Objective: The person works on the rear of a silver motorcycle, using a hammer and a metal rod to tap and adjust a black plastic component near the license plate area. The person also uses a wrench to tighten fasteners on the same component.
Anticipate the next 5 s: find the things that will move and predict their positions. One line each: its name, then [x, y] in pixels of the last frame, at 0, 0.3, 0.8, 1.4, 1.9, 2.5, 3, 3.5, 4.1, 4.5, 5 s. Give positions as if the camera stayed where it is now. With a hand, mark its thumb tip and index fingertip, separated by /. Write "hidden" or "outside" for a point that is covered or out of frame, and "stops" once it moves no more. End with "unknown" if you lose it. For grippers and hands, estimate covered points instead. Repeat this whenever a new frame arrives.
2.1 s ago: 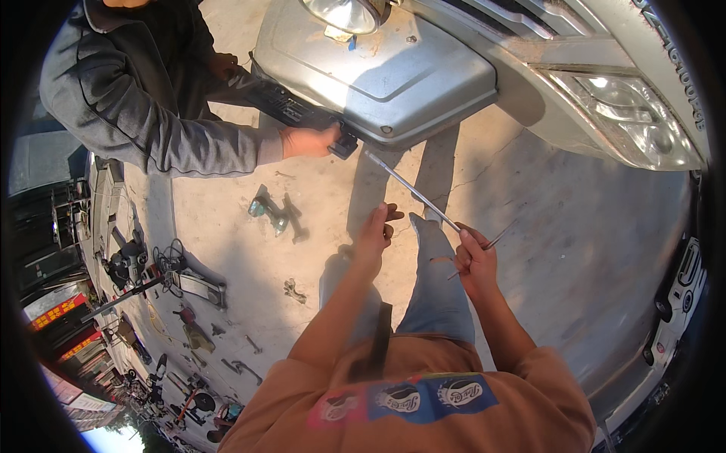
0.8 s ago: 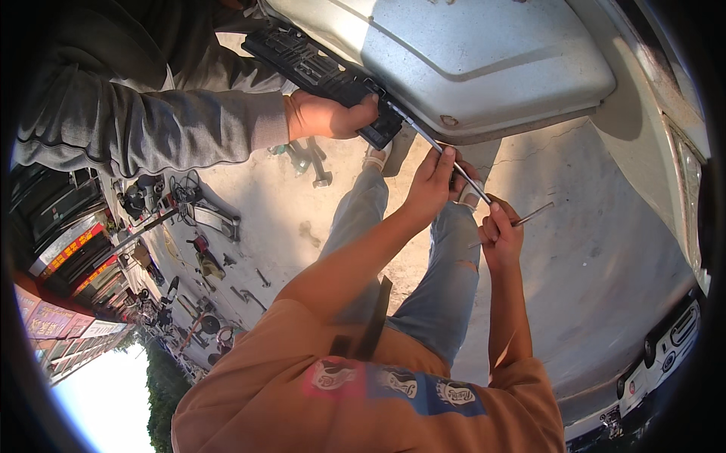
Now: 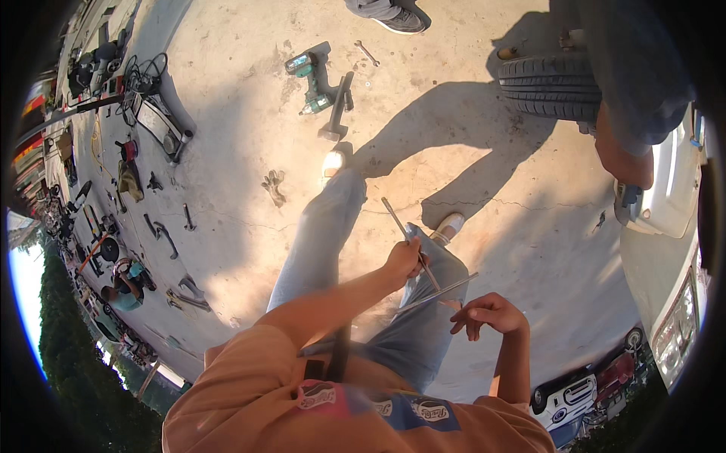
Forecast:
silver T-handle socket wrench: [416, 253] [353, 204] [334, 188] [560, 294] [583, 261] [593, 237] [590, 227] [586, 226] [587, 227] [594, 232] [593, 235]
black-handled club hammer: [337, 116] [337, 116] [360, 160] [513, 345] [533, 345] [571, 319] [569, 309] [559, 353] [561, 345] [561, 351] [574, 338]
left hand: [417, 238]/[422, 253] [357, 197]/[362, 211] [336, 184]/[342, 196] [567, 297]/[552, 308] [591, 253]/[579, 270] [597, 240]/[589, 255] [596, 226]/[589, 248] [592, 217]/[587, 240] [593, 228]/[588, 248] [599, 232]/[593, 253] [600, 234]/[594, 256]
right hand: [470, 312]/[457, 319] [348, 148]/[346, 145] [350, 160]/[354, 155] [526, 320]/[509, 331] [544, 325]/[517, 333] [574, 297]/[563, 298] [572, 287]/[562, 290] [559, 349]/[552, 340] [561, 338]/[556, 333] [559, 344]/[556, 340] [573, 326]/[567, 326]

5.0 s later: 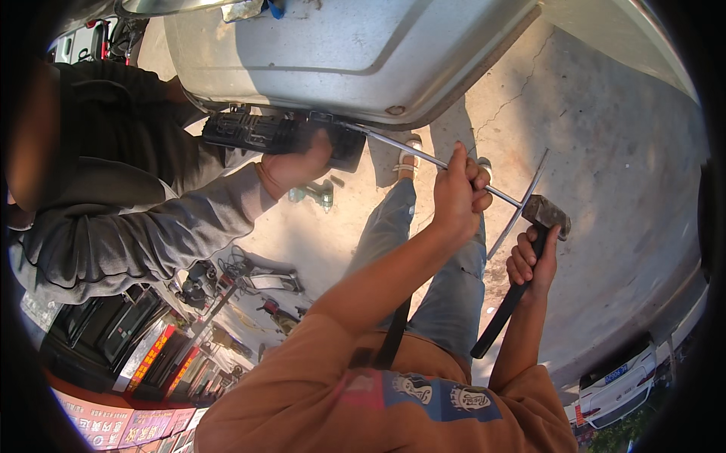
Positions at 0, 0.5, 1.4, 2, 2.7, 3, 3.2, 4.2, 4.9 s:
silver T-handle socket wrench: [440, 164] [437, 164] [435, 163] [438, 161] [434, 161] [409, 156] [424, 167] [431, 158] [429, 153]
black-handled club hammer: [532, 255] [550, 269] [547, 259] [528, 253] [543, 266] [519, 246] [520, 247] [524, 251] [519, 248]
left hand: [460, 143]/[463, 175] [455, 142]/[462, 177] [454, 144]/[459, 175] [451, 140]/[458, 171] [449, 140]/[456, 171] [426, 133]/[437, 167] [444, 146]/[452, 181] [447, 136]/[453, 165] [448, 136]/[454, 163]
right hand: [558, 224]/[534, 237] [585, 244]/[560, 249] [576, 230]/[553, 241] [555, 221]/[530, 236] [573, 236]/[549, 251] [528, 213]/[512, 237] [518, 214]/[510, 232] [554, 224]/[521, 241] [542, 215]/[518, 233]

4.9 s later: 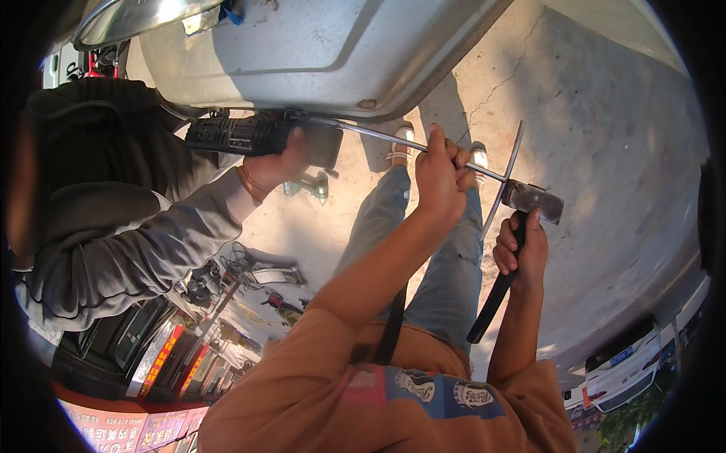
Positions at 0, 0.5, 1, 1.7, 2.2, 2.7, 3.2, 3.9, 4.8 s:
silver T-handle socket wrench: [417, 147] [424, 192] [390, 232] [354, 217] [359, 222] [349, 218] [370, 209] [374, 188] [316, 183]
black-handled club hammer: [516, 242] [504, 263] [442, 228] [401, 219] [361, 225] [354, 224] [371, 229] [369, 214] [310, 207]
left hand: [437, 127]/[444, 156] [448, 185]/[447, 213] [395, 230]/[395, 237] [358, 213]/[362, 202] [348, 193]/[364, 205] [356, 201]/[357, 210] [374, 202]/[378, 207] [361, 183]/[367, 197] [312, 180]/[313, 189]
right hand: [540, 207]/[514, 226] [496, 236]/[498, 251] [428, 226]/[439, 215] [389, 219]/[398, 203] [354, 224]/[359, 203] [344, 242]/[346, 222] [360, 239]/[369, 236] [382, 215]/[384, 209] [331, 146]/[331, 140]

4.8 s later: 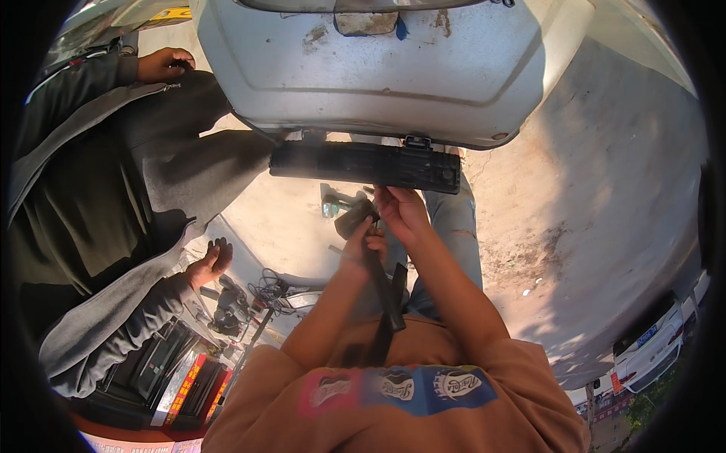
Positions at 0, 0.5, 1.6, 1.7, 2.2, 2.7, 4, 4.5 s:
silver T-handle socket wrench: [372, 221] [361, 213] [364, 219] [366, 219] [366, 220] [363, 222] [345, 222] [353, 228]
black-handled club hammer: [369, 249] [354, 247] [356, 249] [359, 249] [359, 250] [358, 245] [340, 247] [346, 257]
left hand: [367, 218]/[370, 228] [339, 207]/[353, 215] [340, 208]/[358, 214] [342, 209]/[359, 215] [343, 207]/[363, 211] [345, 201]/[359, 204] [328, 204]/[345, 208] [330, 215]/[346, 230]
right hand: [391, 180]/[388, 173] [403, 157]/[383, 142] [402, 156]/[381, 150] [420, 159]/[389, 149] [418, 180]/[406, 168] [389, 187]/[395, 172] [363, 178]/[350, 164] [411, 168]/[374, 168]

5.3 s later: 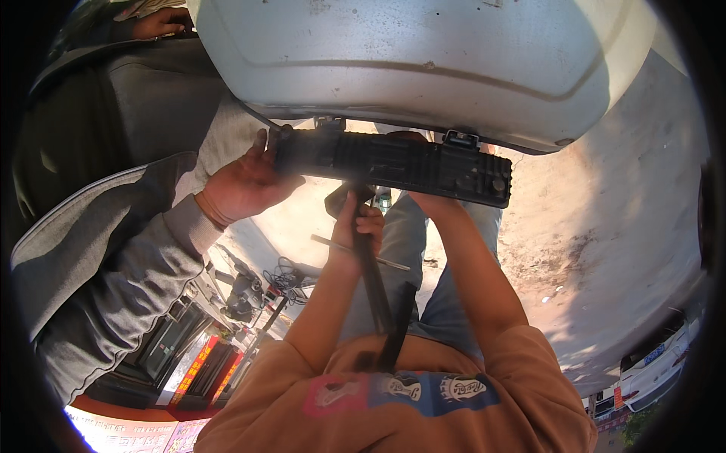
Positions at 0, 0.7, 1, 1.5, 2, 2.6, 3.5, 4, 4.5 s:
silver T-handle socket wrench: [370, 206] [412, 210] [409, 181] [410, 180] [422, 172] [420, 176] [356, 160] [355, 182] [357, 183]
black-handled club hammer: [361, 238] [420, 255] [434, 230] [439, 198] [446, 186] [452, 190] [382, 171] [361, 168] [361, 169]
left hand: [348, 194]/[367, 202] [406, 224]/[418, 241] [410, 191]/[421, 199] [385, 164]/[401, 165] [389, 157]/[400, 152] [387, 160]/[402, 156] [360, 150]/[354, 133] [335, 153]/[328, 122] [332, 154]/[327, 120]
right hand: [405, 148]/[387, 144] [297, 119]/[289, 116] [298, 110]/[287, 104] [297, 108]/[291, 109] [290, 106]/[280, 106] [284, 94]/[289, 106] [304, 95]/[298, 102] [305, 101]/[295, 108] [289, 109]/[289, 124]

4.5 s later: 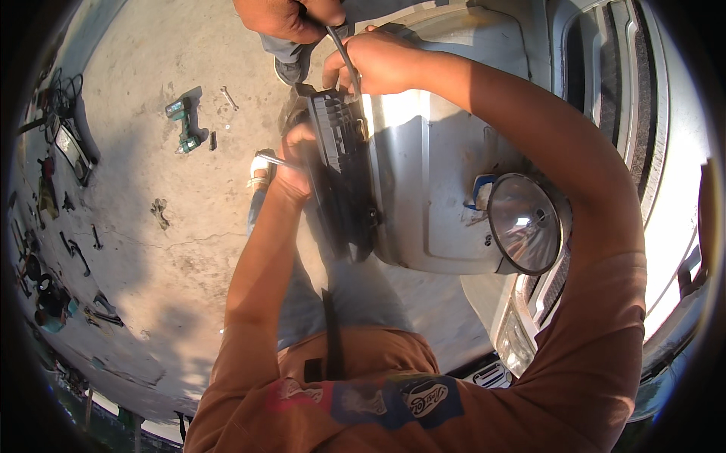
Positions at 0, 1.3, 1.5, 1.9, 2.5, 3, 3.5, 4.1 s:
silver T-handle socket wrench: [297, 159] [295, 181] [300, 182] [301, 196] [301, 206] [300, 204] [302, 203] [295, 191]
black-handled club hammer: [314, 159] [314, 201] [319, 202] [320, 217] [323, 215] [323, 220] [324, 219] [316, 200]
left hand: [317, 128]/[345, 116] [311, 153]/[328, 138] [311, 156]/[328, 142] [320, 163]/[334, 152] [307, 177]/[321, 160] [313, 175]/[326, 159] [319, 175]/[330, 159] [309, 164]/[322, 151]
right hand: [355, 84]/[336, 82] [354, 94]/[339, 64] [350, 95]/[342, 72] [340, 97]/[326, 81] [338, 99]/[321, 84] [338, 105]/[323, 88] [344, 104]/[321, 90] [374, 58]/[356, 69]

